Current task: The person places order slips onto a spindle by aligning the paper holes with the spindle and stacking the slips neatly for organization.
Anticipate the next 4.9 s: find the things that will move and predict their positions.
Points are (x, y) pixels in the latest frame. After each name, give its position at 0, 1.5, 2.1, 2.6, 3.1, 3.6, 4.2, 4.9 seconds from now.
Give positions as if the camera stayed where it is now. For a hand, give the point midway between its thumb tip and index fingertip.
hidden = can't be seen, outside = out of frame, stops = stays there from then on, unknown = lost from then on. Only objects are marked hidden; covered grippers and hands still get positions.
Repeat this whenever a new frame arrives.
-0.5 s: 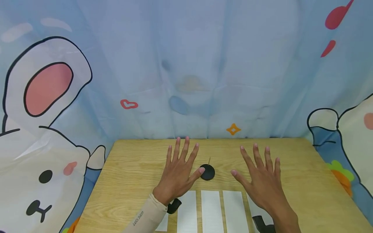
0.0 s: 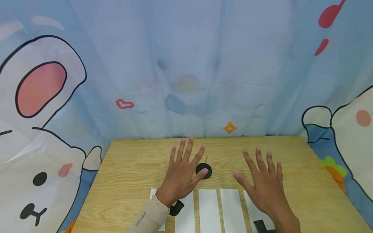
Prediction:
left hand: (215, 157) (240, 171) (250, 177) (254, 180) (258, 185) (260, 190) (261, 193) (261, 194)
right hand: (248, 159) (270, 180) (278, 190) (282, 198) (284, 208) (281, 213) (278, 215) (278, 217)

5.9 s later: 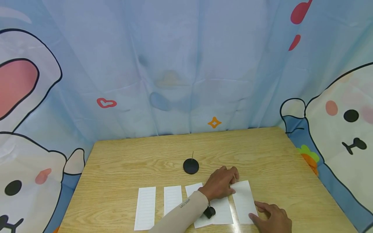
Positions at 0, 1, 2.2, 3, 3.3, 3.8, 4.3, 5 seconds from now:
white lined order slip: (245, 202) (244, 201) (246, 188) (238, 181) (233, 177) (226, 170) (218, 163) (210, 156)
left hand: (245, 184) (245, 187) (240, 179) (232, 175) (228, 172) (221, 168) (214, 163) (206, 156)
right hand: (260, 205) (259, 207) (262, 198) (260, 186) (256, 180) (249, 171) (241, 162) (233, 154)

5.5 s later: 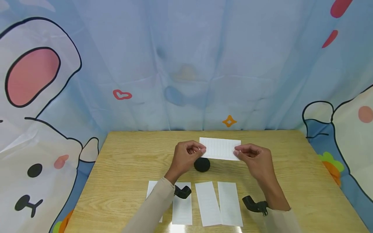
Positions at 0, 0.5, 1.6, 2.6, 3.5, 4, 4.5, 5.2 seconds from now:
white lined order slip: (220, 149) (216, 145) (216, 147) (213, 156) (212, 161) stops
left hand: (215, 148) (212, 145) (212, 146) (211, 154) (210, 158) stops
right hand: (243, 149) (239, 145) (237, 149) (234, 156) (232, 161) stops

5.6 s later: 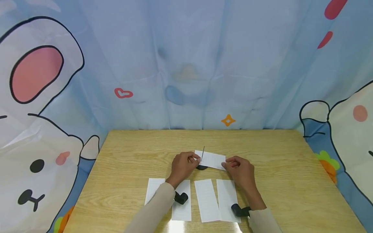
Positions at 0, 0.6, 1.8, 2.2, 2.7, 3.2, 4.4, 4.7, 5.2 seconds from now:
white lined order slip: (228, 201) (228, 201) (228, 201) (228, 201) (228, 199) (228, 199) (231, 193) (231, 193) (234, 189)
left hand: (210, 158) (222, 165) (235, 176) (235, 180) (236, 183) (235, 183) (236, 179) (235, 178) (231, 181)
right hand: (233, 161) (242, 166) (245, 201) (243, 206) (245, 206) (244, 207) (241, 206) (243, 205) (253, 197)

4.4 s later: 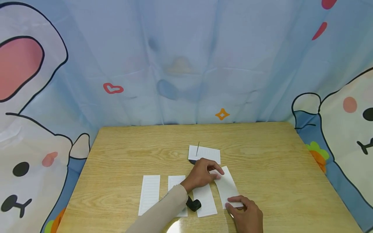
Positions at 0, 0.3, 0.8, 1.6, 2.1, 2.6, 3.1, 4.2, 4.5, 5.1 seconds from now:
white lined order slip: (227, 188) (226, 187) (230, 183) (227, 173) (223, 164) (219, 158) (216, 151) (213, 139) stops
left hand: (231, 174) (230, 173) (226, 175) (222, 170) (218, 163) (213, 157) (210, 150) (207, 138) stops
right hand: (237, 199) (238, 198) (247, 190) (250, 175) (245, 166) (240, 160) (238, 153) (234, 141) stops

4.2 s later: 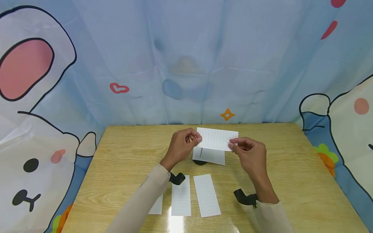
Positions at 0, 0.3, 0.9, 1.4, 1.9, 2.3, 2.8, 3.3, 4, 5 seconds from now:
white lined order slip: (217, 140) (216, 139) (216, 138) (215, 140) (214, 140) (214, 141) (212, 146) (211, 149) (211, 152) (210, 155)
left hand: (211, 138) (211, 138) (211, 138) (211, 137) (211, 137) (211, 137) (210, 142) (209, 145) (208, 148) (208, 151)
right hand: (239, 141) (238, 141) (236, 141) (236, 140) (235, 140) (235, 141) (234, 145) (232, 148) (231, 151) (230, 154)

